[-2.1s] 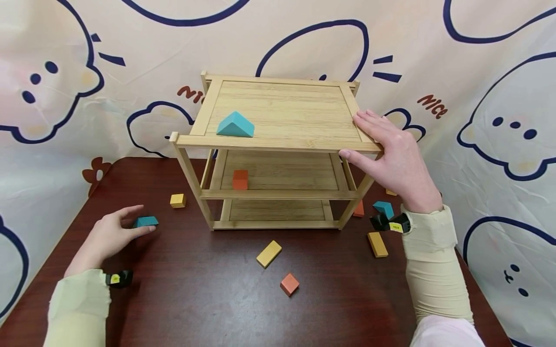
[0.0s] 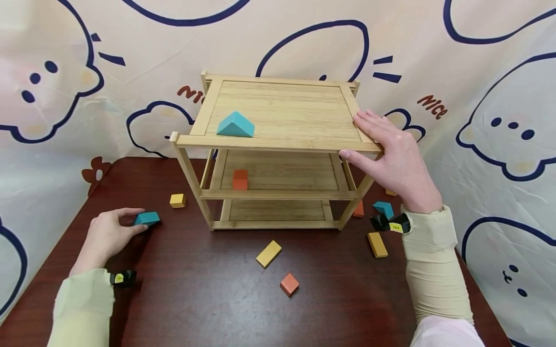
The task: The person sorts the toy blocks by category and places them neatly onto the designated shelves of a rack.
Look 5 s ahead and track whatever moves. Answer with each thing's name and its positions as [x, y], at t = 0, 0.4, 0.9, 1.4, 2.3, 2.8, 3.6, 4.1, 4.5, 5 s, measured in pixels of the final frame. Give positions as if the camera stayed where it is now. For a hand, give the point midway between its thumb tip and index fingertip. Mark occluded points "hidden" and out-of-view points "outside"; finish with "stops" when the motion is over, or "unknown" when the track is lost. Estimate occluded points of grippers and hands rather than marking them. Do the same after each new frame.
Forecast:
teal triangular block: [148, 219] [155, 217] [166, 216] [176, 217] [194, 221] [211, 222] [234, 213] [249, 201] [263, 187] [281, 156]
left hand: [138, 218] [145, 216] [158, 217] [169, 218] [187, 221] [204, 223] [226, 214] [242, 201] [255, 188] [271, 157]

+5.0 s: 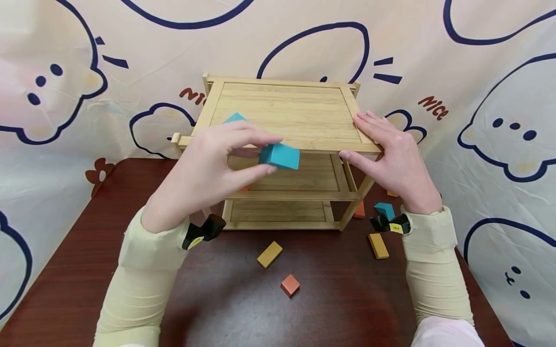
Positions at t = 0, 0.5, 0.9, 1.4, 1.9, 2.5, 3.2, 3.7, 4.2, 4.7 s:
teal triangular block: [281, 156] [288, 130] [291, 122] [289, 128] stops
left hand: [272, 157] [279, 128] [284, 120] [286, 124] [287, 115] [275, 122] [245, 160] [217, 176] [180, 178] [155, 166]

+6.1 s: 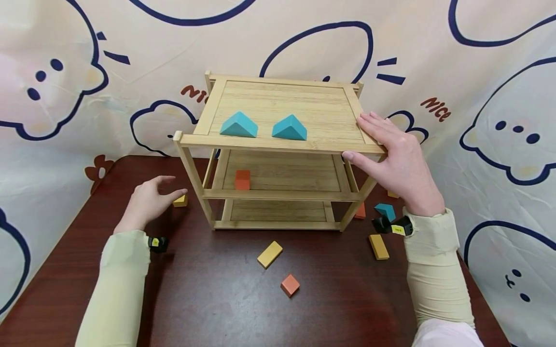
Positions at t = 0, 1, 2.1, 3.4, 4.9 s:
yellow cube block: [181, 201] [179, 197] [172, 200] [175, 207] [199, 217]
left hand: [175, 184] [175, 198] [164, 198] [166, 207] [190, 218]

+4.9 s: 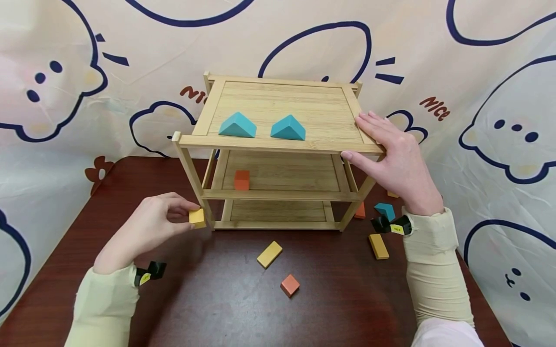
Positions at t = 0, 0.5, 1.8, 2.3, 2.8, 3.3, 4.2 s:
yellow cube block: [197, 218] [211, 221] [248, 206] [259, 200] [266, 190] [267, 187] [266, 180]
left hand: [189, 219] [205, 222] [240, 207] [252, 201] [261, 189] [261, 185] [265, 202]

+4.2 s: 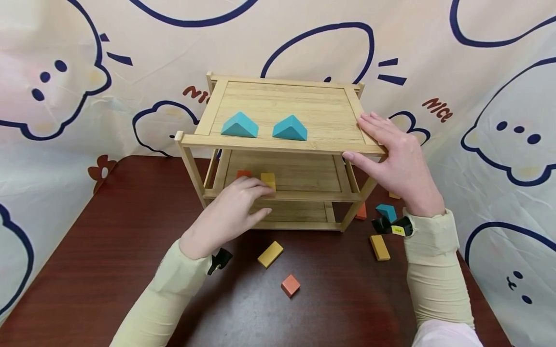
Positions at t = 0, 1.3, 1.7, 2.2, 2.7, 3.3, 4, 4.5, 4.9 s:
left hand: [267, 202] [212, 169] [207, 141] [216, 124] [217, 128] stops

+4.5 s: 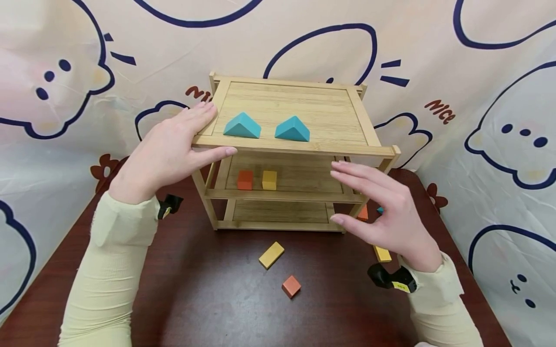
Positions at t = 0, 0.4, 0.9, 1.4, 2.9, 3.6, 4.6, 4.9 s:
yellow rectangular block: [272, 254] [272, 254] [272, 254] [272, 254] [272, 256] [266, 246] [256, 235] [254, 231]
right hand: [327, 196] [301, 219] [276, 244] [269, 250] [266, 255] [262, 245] [253, 235] [250, 232]

